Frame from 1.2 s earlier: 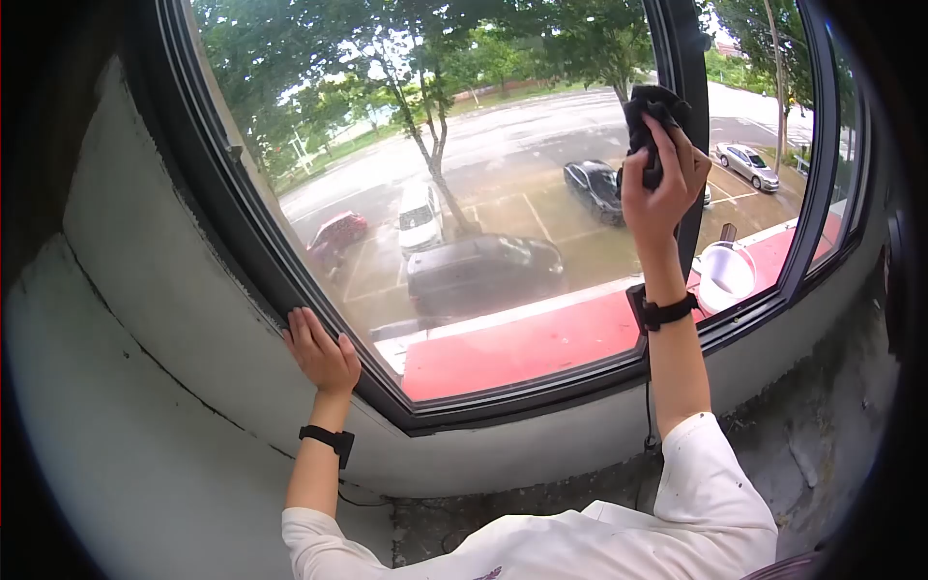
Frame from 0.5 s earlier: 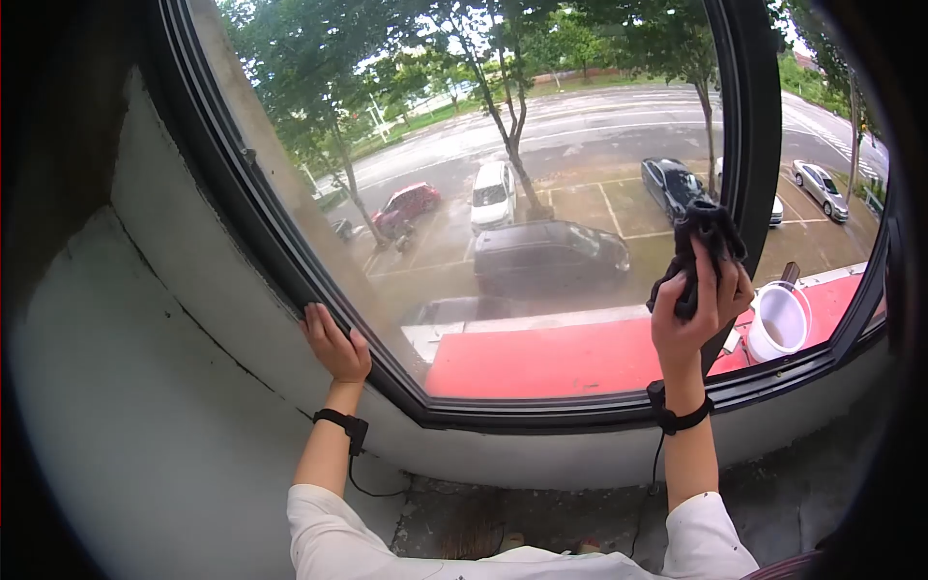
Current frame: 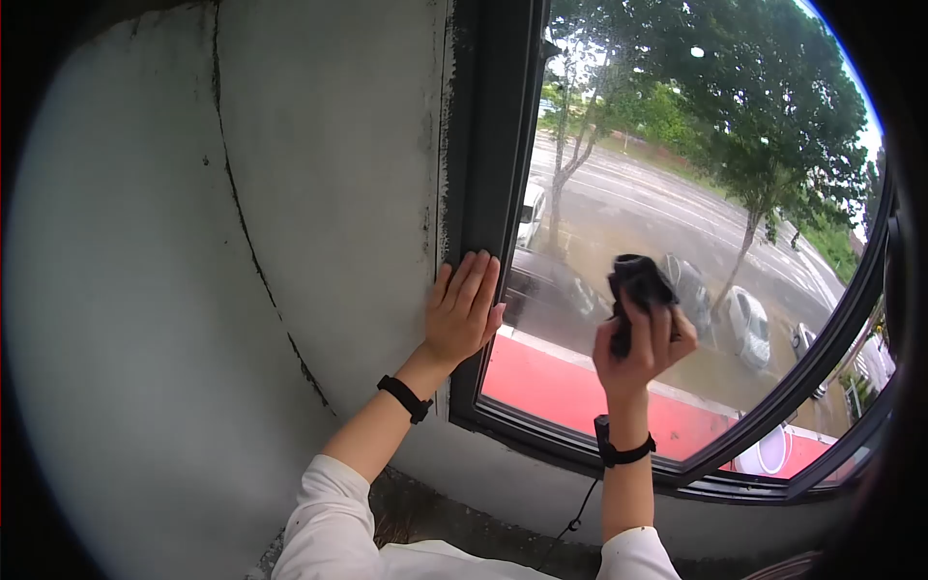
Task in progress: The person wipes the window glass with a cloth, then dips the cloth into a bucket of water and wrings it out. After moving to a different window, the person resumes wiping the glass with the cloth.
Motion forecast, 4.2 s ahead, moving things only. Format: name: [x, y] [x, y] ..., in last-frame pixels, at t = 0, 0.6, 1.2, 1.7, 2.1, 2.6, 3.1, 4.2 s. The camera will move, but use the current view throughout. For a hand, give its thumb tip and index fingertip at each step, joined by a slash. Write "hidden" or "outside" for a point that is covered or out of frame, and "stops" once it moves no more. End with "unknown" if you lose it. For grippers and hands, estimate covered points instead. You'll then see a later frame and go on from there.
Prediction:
dark gray cloth: [639, 290] [575, 176] [644, 238] [795, 296] [709, 364] [632, 363] [609, 312] [770, 295]
right hand: [620, 321]/[626, 296] [570, 221]/[558, 188] [629, 278]/[627, 258] [774, 314]/[789, 288] [704, 387]/[702, 373] [632, 384]/[628, 377] [613, 343]/[604, 327] [749, 319]/[762, 290]

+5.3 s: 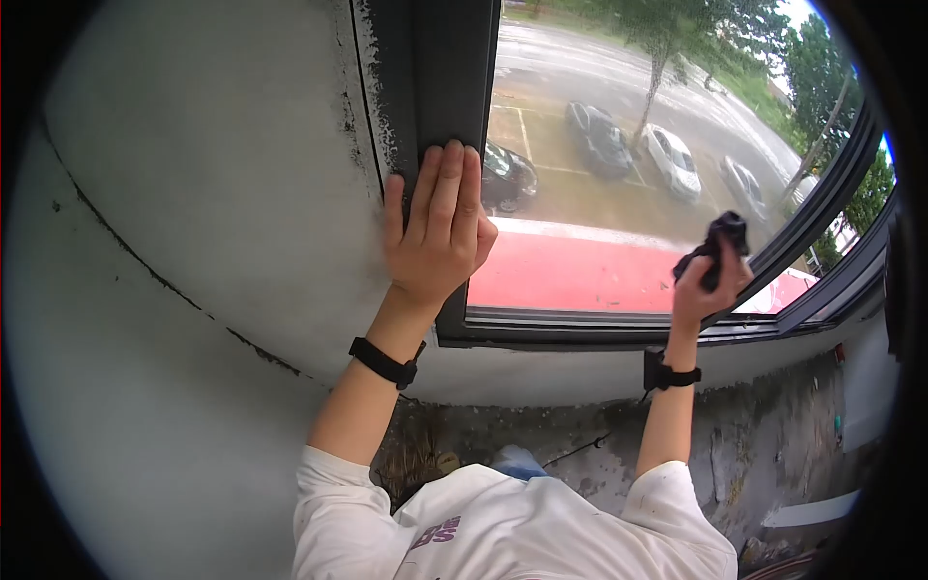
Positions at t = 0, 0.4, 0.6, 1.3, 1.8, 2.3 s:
dark gray cloth: [721, 245] [618, 201] [625, 258] [603, 268] [517, 253] [589, 194]
right hand: [710, 255]/[720, 231] [610, 234]/[609, 207] [617, 278]/[615, 264] [606, 288]/[608, 290] [516, 279]/[512, 275] [576, 231]/[573, 212]

